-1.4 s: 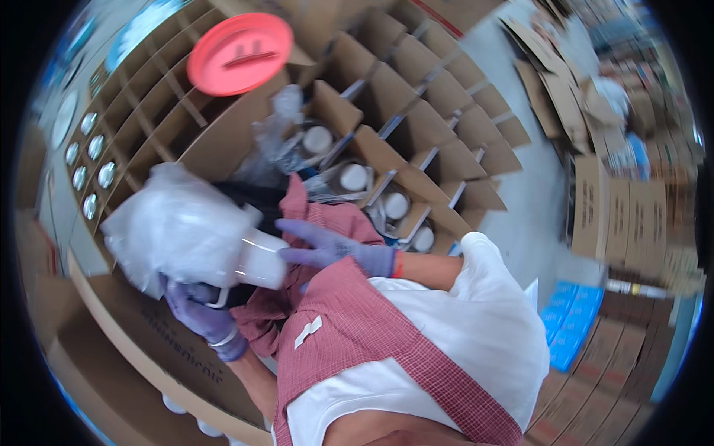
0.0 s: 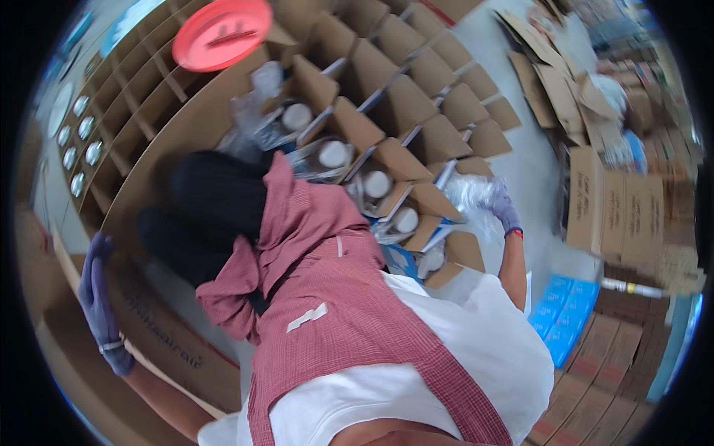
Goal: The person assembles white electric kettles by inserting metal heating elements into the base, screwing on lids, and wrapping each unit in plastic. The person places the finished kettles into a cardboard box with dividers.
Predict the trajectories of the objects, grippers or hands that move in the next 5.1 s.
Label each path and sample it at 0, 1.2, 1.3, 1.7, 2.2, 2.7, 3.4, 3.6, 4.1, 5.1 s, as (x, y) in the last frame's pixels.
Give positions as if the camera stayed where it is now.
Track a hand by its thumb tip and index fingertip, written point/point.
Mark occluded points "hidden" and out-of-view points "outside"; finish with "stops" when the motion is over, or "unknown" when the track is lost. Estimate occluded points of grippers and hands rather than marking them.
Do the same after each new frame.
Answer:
white kettle body: hidden hidden hidden (135, 344) (156, 191) (224, 230) (193, 227) (190, 224) (212, 217) (234, 227)
white cup-shaped kettle lid: hidden (117, 346) (105, 316) (261, 28) (250, 37) stops
round white kettle base with black center: hidden hidden hidden hidden hidden (209, 200) (169, 172) (147, 157) (178, 78) (171, 80)
silver kettle insert with white stopper: hidden (106, 131) (106, 131) (106, 131) (106, 131) (106, 131) (106, 131) (106, 131) (106, 131) (164, 195)
left hand: (95, 256)/(99, 232) (95, 365)/(96, 342) (84, 343)/(94, 317) (124, 350)/(125, 352) (159, 255)/(152, 236) (164, 215)/(171, 197) (145, 200)/(158, 179) (120, 194)/(133, 163) (178, 159)/(173, 140) (150, 200)/(132, 183)
right hand: (481, 200)/(490, 186) (129, 349)/(93, 343) (112, 336)/(82, 323) (262, 17)/(275, 3) (159, 143)/(149, 121) (227, 194)/(210, 186) (171, 178)/(149, 141) (162, 171)/(125, 155) (131, 108)/(127, 92) (255, 180)/(226, 159)

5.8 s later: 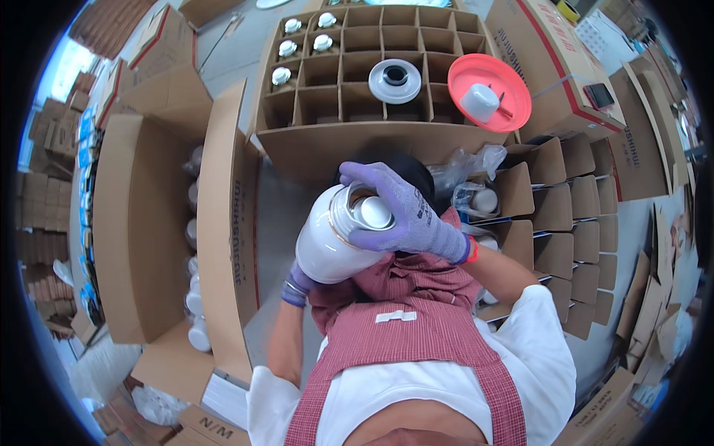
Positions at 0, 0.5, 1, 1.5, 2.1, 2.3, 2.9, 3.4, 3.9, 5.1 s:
white kettle body: (337, 236) (347, 186) (381, 231) (381, 231) (390, 256) (382, 250) (405, 248) (381, 282) (412, 253) (382, 104)
round white kettle base with black center: (395, 80) (395, 80) (393, 83) (374, 182) (392, 229) (380, 217) (422, 233) (439, 240) (457, 248) hidden
silver kettle insert with white stopper: (371, 212) (421, 217) (382, 218) (382, 218) hidden hidden hidden hidden hidden hidden
left hand: (337, 255)/(332, 224) (327, 182)/(334, 156) (366, 154)/(369, 136) (360, 211)/(374, 176) (394, 255)/(390, 216) (376, 244)/(379, 208) (356, 213)/(360, 192) (392, 252)/(398, 253) (372, 226)/(382, 213) (357, 147)/(367, 133)
right hand: (355, 239)/(346, 169) (402, 238)/(417, 196) (395, 91)/(380, 79) (412, 154)/(406, 159) (372, 205)/(361, 203) (375, 194)/(371, 189) (415, 222)/(396, 197) (403, 313)/(384, 284) (443, 240)/(440, 203) (479, 112)/(474, 84)

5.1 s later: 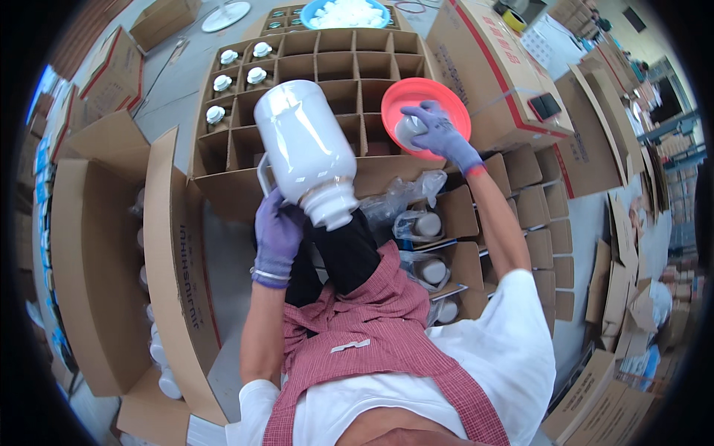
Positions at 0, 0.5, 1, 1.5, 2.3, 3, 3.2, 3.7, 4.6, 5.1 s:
white kettle body: (306, 147) (308, 142) (267, 179) (268, 242) (324, 248) (317, 272) stops
white cup-shaped kettle lid: (411, 130) (356, 178) (292, 250) hidden hidden hidden hidden hidden hidden hidden
round white kettle base with black center: hidden hidden hidden (282, 217) (328, 209) (304, 236) stops
red two-pronged tool: (430, 138) (430, 138) (392, 155) (341, 179) (348, 147) (390, 137) (399, 135) (419, 131) stops
clear plastic bag: hidden hidden hidden hidden hidden hidden hidden (123, 253) (321, 189) (332, 192)
left hand: (286, 193)/(294, 178) (305, 183)/(312, 171) (233, 210)/(236, 193) (240, 221)/(250, 217) (298, 273)/(287, 253) (155, 278)/(147, 285) (171, 281)/(160, 289) (99, 234)/(107, 233) (264, 218)/(253, 172) (299, 178)/(308, 170)
right hand: (410, 139)/(403, 110) (367, 205)/(389, 170) (399, 144)/(398, 132) (338, 189)/(330, 179) (343, 157)/(349, 159) (395, 130)/(393, 116) (409, 141)/(406, 125) (243, 158)/(224, 135) (371, 170)/(374, 169) (323, 218)/(335, 180)

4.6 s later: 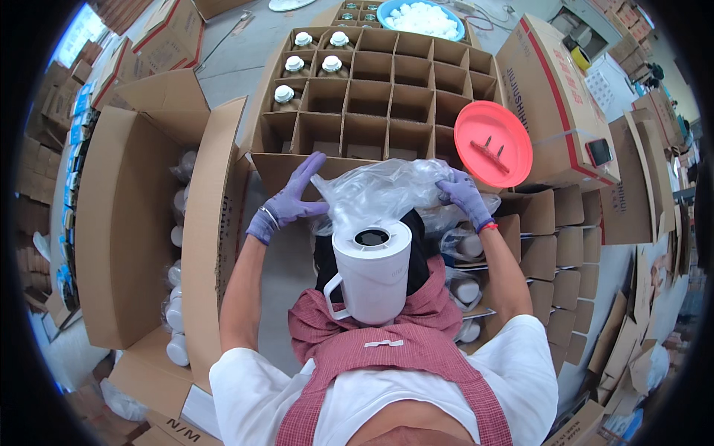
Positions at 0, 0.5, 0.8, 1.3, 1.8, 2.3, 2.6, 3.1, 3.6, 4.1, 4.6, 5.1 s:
white kettle body: (371, 275) (371, 275) (371, 275) (371, 275) (371, 275) (416, 228) (546, 305) (509, 352) hidden hidden hidden hidden
white cup-shaped kettle lid: hidden hidden hidden hidden hidden (423, 283) (547, 352) (535, 344) hidden hidden hidden hidden
clear plastic bag: (382, 190) (401, 197) (369, 175) (388, 168) (379, 222) (416, 207) (547, 288) (505, 352) hidden hidden hidden hidden
white kettle body: (180, 194) (180, 194) (180, 194) (180, 194) (180, 194) (180, 194) (180, 194) (180, 194) (180, 194) (207, 190) (287, 185) (379, 288)
left hand: (325, 207)/(322, 159) (373, 177)/(380, 170) (346, 166)/(352, 153) (353, 169)/(358, 165) (314, 256)/(320, 241) (375, 235)/(367, 197) (482, 359)/(500, 354) (391, 260)/(412, 247) (138, 244)/(144, 243) (195, 215)/(189, 200) (244, 230)/(250, 200) (348, 235)/(363, 225)
right hand: (435, 182)/(436, 180) (390, 221)/(404, 186) (397, 179)/(408, 157) (375, 201)/(379, 165) (418, 259)/(423, 251) (390, 326)/(442, 296) (532, 344)/(558, 345) (524, 344)/(542, 341) (547, 257)/(552, 255) (505, 209)/(512, 193) (317, 140)/(326, 100) (363, 285)/(361, 271)

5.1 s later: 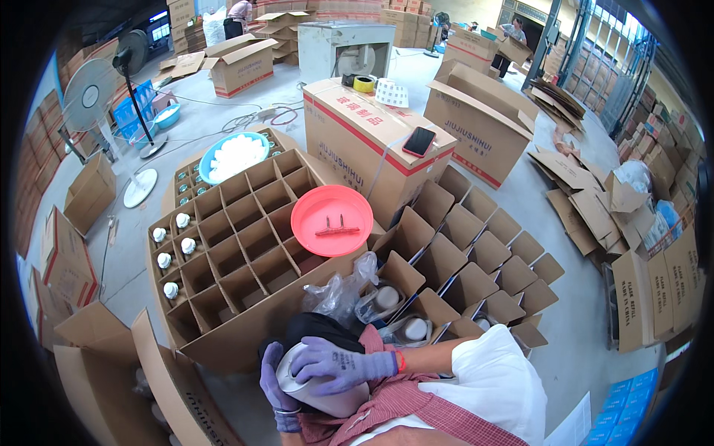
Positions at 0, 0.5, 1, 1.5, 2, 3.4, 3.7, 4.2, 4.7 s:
white kettle body: (329, 385) (327, 381) (329, 384) (330, 383) (325, 392) (319, 386) (321, 386) (317, 385) (313, 381)
round white kettle base with black center: (299, 366) (302, 360) (317, 357) (319, 363) (313, 367) (301, 360) (300, 360) (251, 334) (257, 289)
left hand: (276, 365)/(283, 351) (263, 352)/(289, 338) (303, 368)/(299, 350) (327, 381)/(318, 367) (307, 377)/(306, 361) (269, 367)/(272, 350) (290, 373)/(277, 355) (261, 349)/(255, 326) (281, 342)/(267, 322)
right hand: (315, 391)/(304, 383) (312, 360)/(306, 356) (302, 337)/(296, 332) (295, 347)/(278, 340) (300, 356)/(280, 335) (332, 353)/(308, 334) (326, 355)/(305, 336) (275, 344)/(249, 303) (256, 286)/(251, 271)

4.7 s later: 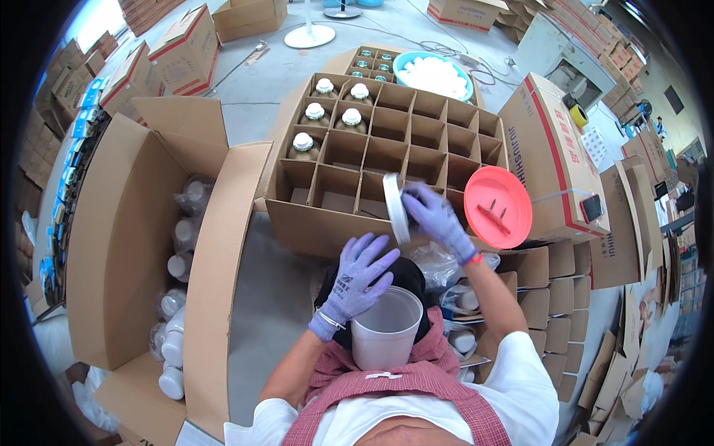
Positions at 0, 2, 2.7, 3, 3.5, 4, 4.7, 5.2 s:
white kettle body: (386, 331) (350, 330) (352, 300) (380, 311) (378, 326) (378, 326) (378, 326) (379, 338)
round white kettle base with black center: (397, 209) (448, 211) (448, 211) (448, 211) (421, 192) (438, 246) (441, 302) (430, 335)
silver kettle insert with white stopper: (302, 145) (391, 308) (409, 301) (400, 306) (385, 313) (385, 313) hidden hidden
left hand: (389, 277)/(396, 251) (323, 312)/(337, 298) (321, 286)/(324, 262) (371, 297)/(378, 280) (363, 239)/(366, 215) (356, 225)/(363, 204) (368, 289)/(383, 258) (365, 331)/(385, 309)
right hand: (401, 208)/(403, 189) (400, 357)/(397, 312) (401, 341)/(432, 287) (413, 337)/(413, 317) (398, 194)/(388, 174) (401, 229)/(394, 220) (412, 247)/(392, 265) (384, 304)/(383, 291)

